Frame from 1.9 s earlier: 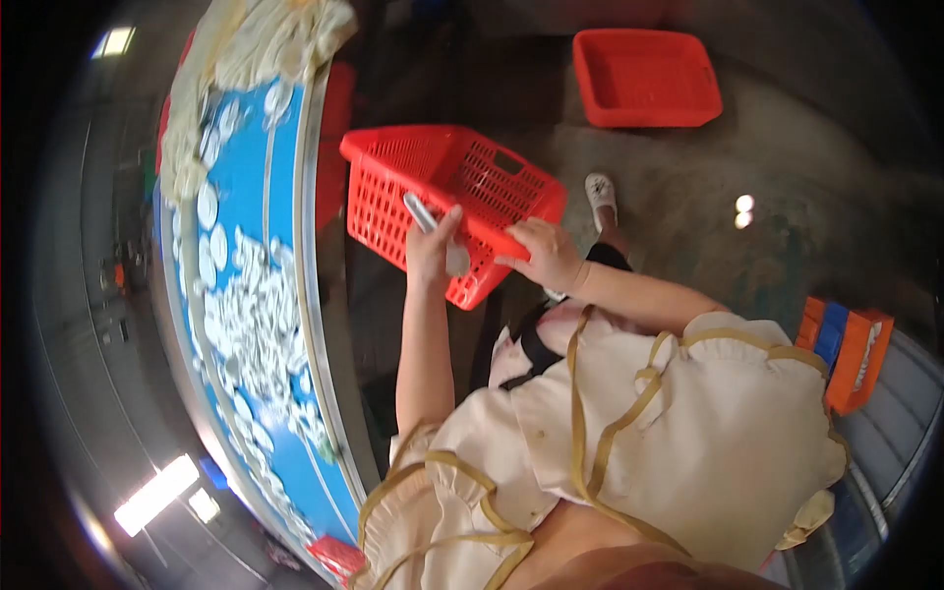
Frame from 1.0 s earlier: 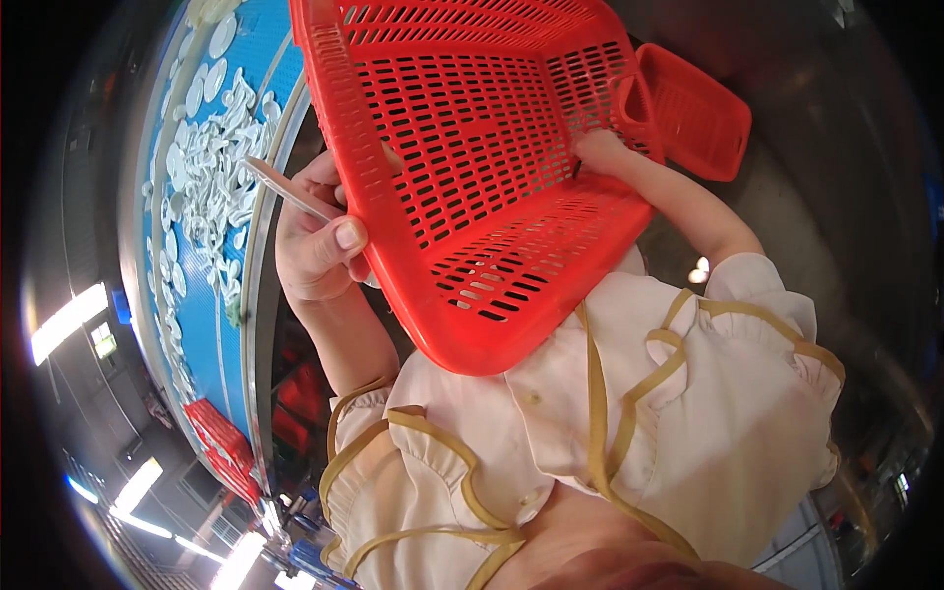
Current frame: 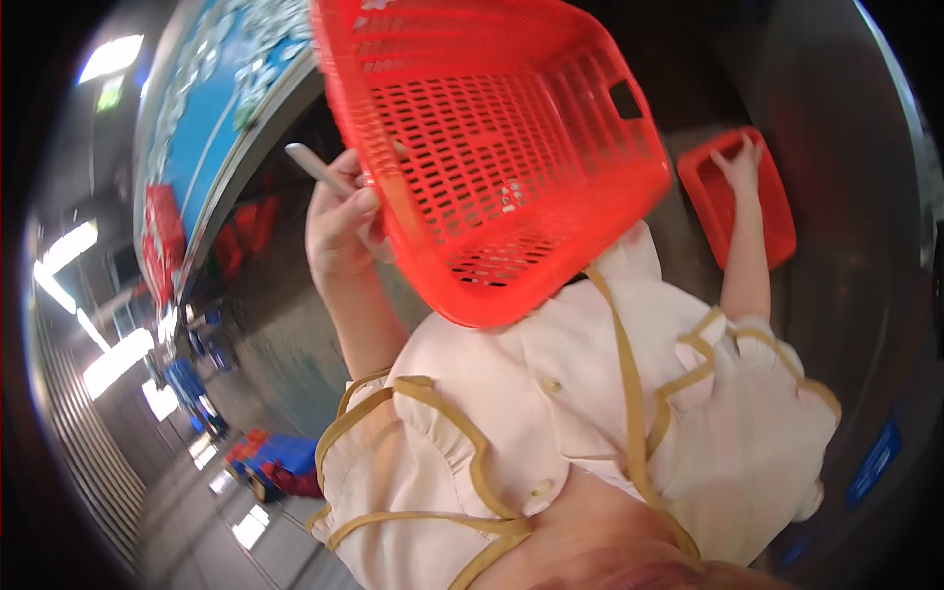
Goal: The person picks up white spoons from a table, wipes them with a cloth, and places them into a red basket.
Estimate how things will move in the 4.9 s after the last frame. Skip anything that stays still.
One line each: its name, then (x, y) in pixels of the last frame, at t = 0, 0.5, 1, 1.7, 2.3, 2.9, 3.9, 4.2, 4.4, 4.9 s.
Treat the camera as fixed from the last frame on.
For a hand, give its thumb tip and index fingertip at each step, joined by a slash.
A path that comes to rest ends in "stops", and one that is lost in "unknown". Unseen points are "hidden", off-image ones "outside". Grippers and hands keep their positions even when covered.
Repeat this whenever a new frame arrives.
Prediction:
red perforated basket: (479, 155) (267, 221) (161, 292) (188, 144) (174, 134) stops
green-gray cloth: (243, 115) (243, 115) (243, 115) (243, 115) (243, 115) (241, 110) (281, 51) (277, 73) (260, 79) (321, 48)
white spoon: (332, 180) (261, 287) (216, 314) (234, 190) (238, 205) (207, 133) stops
bunch of white spoons: hidden hidden hidden hidden hidden hidden (275, 76) (289, 83) (284, 89) (284, 93)
left hand: (370, 191)/(394, 145) (240, 287)/(242, 257) (187, 318)/(180, 302) (205, 186)/(209, 186) (206, 205)/(213, 198) (190, 147)/(183, 159) (270, 84)/(269, 78) (292, 81)/(290, 80) (284, 91)/(282, 90) (278, 103)/(274, 99)
right hand: (714, 151)/(743, 132) (583, 173)/(581, 151) (431, 140)/(427, 127) (331, 81)/(330, 75) (294, 68)/(293, 67) (277, 95)/(280, 90) (312, 51)/(315, 46) (301, 93)/(295, 86) (289, 79)/(290, 75) (350, 50)/(351, 30)

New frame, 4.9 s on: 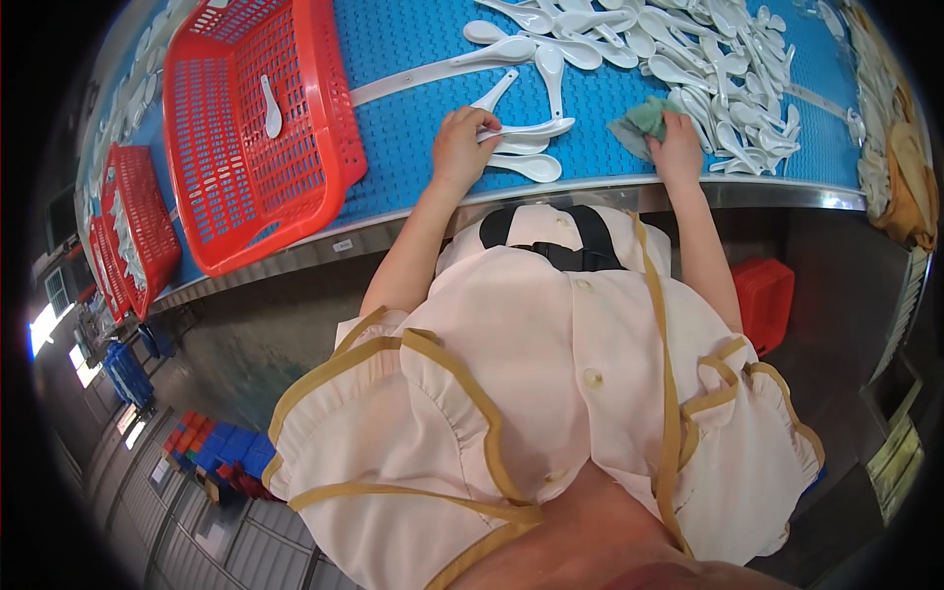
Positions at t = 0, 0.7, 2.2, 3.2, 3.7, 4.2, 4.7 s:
green-gray cloth: (643, 125) (645, 131) (674, 127) stops
bunch of white spoons: (524, 131) (448, 123) (460, 124) (434, 145) (461, 127) (241, 185) (276, 150)
bunch of white spoons: hidden (552, 132) (558, 113) (529, 136) hidden hidden hidden
white spoon: (550, 74) (550, 74) (550, 74) (550, 74) (550, 74) (556, 76) (594, 88)
left hand: (499, 139)/(494, 127) (443, 126)/(445, 117) (449, 116)/(461, 103) (435, 128)/(439, 126) (466, 111)/(475, 94) (237, 167)/(223, 162) (477, 72)/(481, 45)
right hand: (647, 138)/(662, 113) (637, 121)/(648, 97) (548, 122)/(548, 112) (540, 160)/(539, 129) (506, 165)/(499, 113) (560, 100)/(574, 77) (616, 100)/(595, 98)

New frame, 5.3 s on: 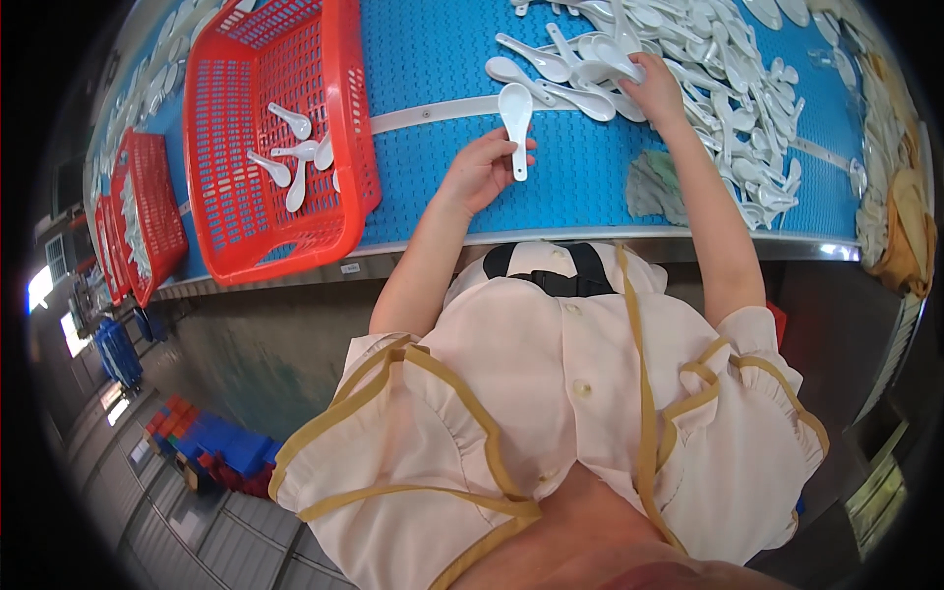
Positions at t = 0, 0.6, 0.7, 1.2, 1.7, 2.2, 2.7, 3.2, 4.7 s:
green-gray cloth: (653, 187) (653, 187) (653, 187) (653, 187) (653, 187) (653, 187) (653, 187) (653, 187) (711, 205)
white spoon: (612, 62) (625, 78) (631, 88) (616, 128) hidden hidden hidden hidden hidden
bunch of white spoons: (516, 124) (507, 85) (520, 92) (514, 135) (532, 154) (261, 164) (302, 175) (302, 175) hidden
white spoon: hidden hidden hidden hidden hidden (673, 126) (695, 133) (559, 170) hidden
left hand: (514, 144)/(530, 129) (509, 99)/(524, 82) (507, 101)/(518, 82) (509, 125)/(520, 122) (543, 155)/(545, 144) (279, 154)/(267, 143) (438, 123)/(416, 93) (530, 124)/(580, 152) (537, 108)/(524, 87)
right hand: (622, 78)/(630, 57) (634, 80)/(626, 95) (638, 93)/(627, 107) (621, 137)/(612, 144) (553, 188)/(557, 165) (686, 121)/(692, 115) (677, 132)/(688, 126) (604, 182)/(605, 165) (787, 228)/(782, 200)

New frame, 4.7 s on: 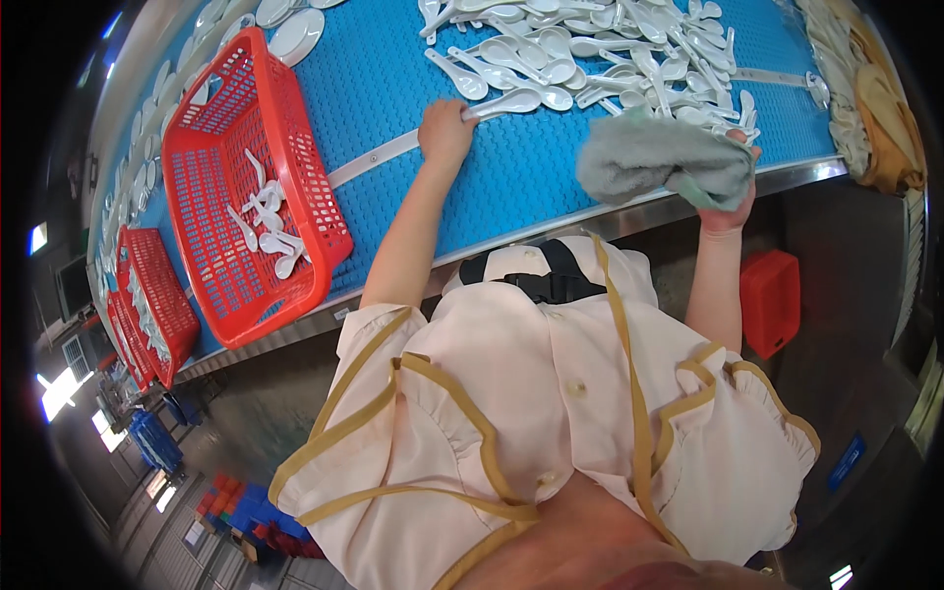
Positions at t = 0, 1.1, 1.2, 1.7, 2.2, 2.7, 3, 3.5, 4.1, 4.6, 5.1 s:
green-gray cloth: (661, 159) (624, 205) (637, 191) (590, 150) (648, 162) (643, 161) (633, 170) (598, 171) (616, 160) (622, 181) (596, 175)
bunch of white spoons: (504, 103) (504, 126) (508, 121) (540, 150) (529, 93) (523, 167) (515, 178) (516, 207) (500, 202) (500, 206) (506, 190)
left hand: (477, 122)/(460, 106) (505, 81)/(503, 90) (515, 78)/(512, 89) (563, 107)/(562, 115) (527, 101)/(509, 93) (553, 160)/(537, 162) (545, 174)/(529, 176) (550, 202)/(538, 185) (525, 199)/(526, 186) (529, 206)/(530, 189) (524, 189)/(520, 179)
right hand: (744, 154)/(728, 127) (605, 199)/(594, 167) (625, 185)/(616, 152) (561, 147)/(559, 132) (622, 173)/(624, 156) (607, 169)/(609, 148) (594, 165)/(596, 150) (559, 155)/(563, 147) (587, 159)/(591, 153) (588, 188)/(581, 166) (554, 168)/(558, 150)

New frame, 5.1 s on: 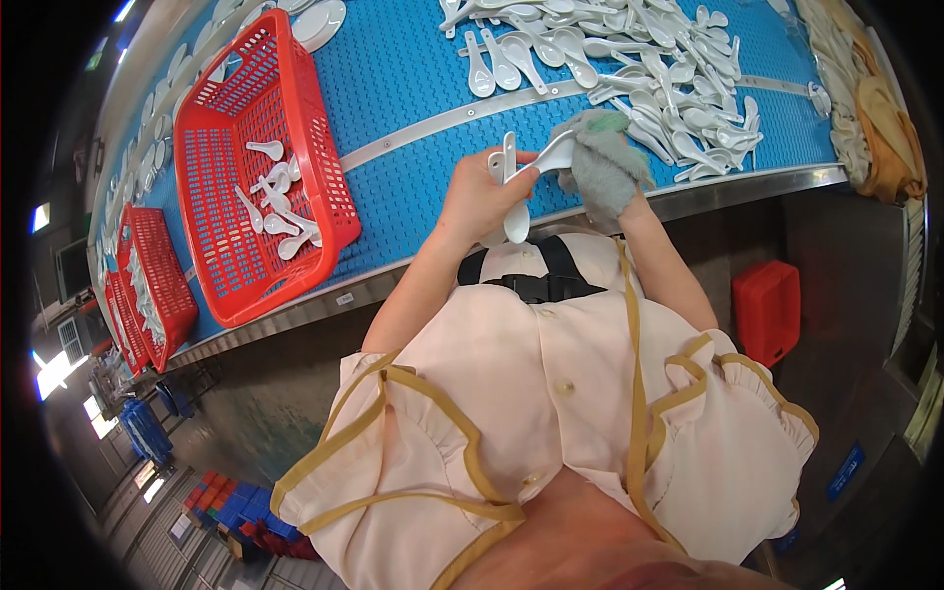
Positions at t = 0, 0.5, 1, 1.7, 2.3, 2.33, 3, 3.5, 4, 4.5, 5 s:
green-gray cloth: (605, 165) (582, 185) (609, 159) (550, 183) (587, 172) (582, 177) (636, 175) (556, 126) (547, 155) (559, 174) (588, 165)
bunch of white spoons: (516, 180) (481, 169) (462, 169) (461, 183) (273, 199) (273, 199) (273, 199) (273, 199) (273, 199) hidden hidden
pair of white spoons: (491, 63) (491, 63) (491, 63) (491, 63) (491, 63) (491, 63) (492, 85) (496, 137) (471, 114) (251, 177) (275, 225)
left hand: (536, 175)/(531, 166) (484, 139)/(486, 148) (431, 120)/(458, 138) (440, 135)/(461, 162) (270, 184)/(236, 191) (290, 166)/(255, 168) (499, 42)/(484, 50) (509, 81)/(494, 89) (441, 69)/(435, 85) (211, 175)/(206, 188) (557, 80)/(554, 61)
right hand: (564, 160)/(568, 143) (576, 200)/(560, 178) (604, 142)/(595, 121) (503, 191)/(505, 172) (547, 169)/(539, 149) (548, 170)/(540, 150) (588, 163)/(586, 158) (524, 127)/(514, 112) (494, 151)/(490, 132) (518, 171)/(513, 148) (556, 145)/(551, 128)

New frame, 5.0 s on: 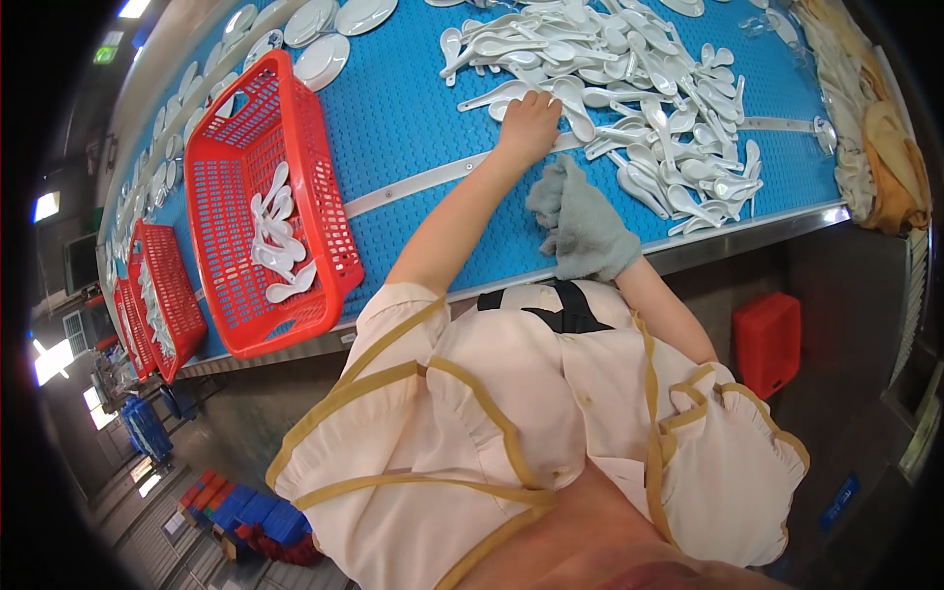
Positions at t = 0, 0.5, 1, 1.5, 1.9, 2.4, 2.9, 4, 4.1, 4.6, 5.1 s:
green-gray cloth: (581, 221) (584, 191) (570, 184) (556, 203) (555, 107) (502, 155) (555, 129) (534, 177) (560, 147) (535, 164) (548, 208)
bunch of white spoons: (528, 106) (520, 155) (522, 197) (502, 161) (433, 195) (461, 210) (465, 211) (487, 227) (485, 225) (458, 208) (468, 212)
left hand: (555, 130)/(553, 110) (502, 126)/(508, 137) (509, 150)/(517, 164) (502, 147)/(511, 153) (396, 162)/(416, 169) (440, 159)/(454, 170) (450, 168)/(459, 176) (497, 197)/(501, 199) (493, 197)/(497, 197) (465, 185)/(460, 181) (471, 185)/(468, 179)
right hand: (550, 202)/(547, 181) (592, 141)/(556, 161) (521, 176)/(515, 161) (519, 187)/(516, 177) (527, 97)/(518, 86) (473, 154)/(463, 145) (535, 116)/(528, 114) (509, 202)/(483, 153) (532, 182)/(502, 129) (502, 159)/(500, 156) (507, 204)/(489, 188)

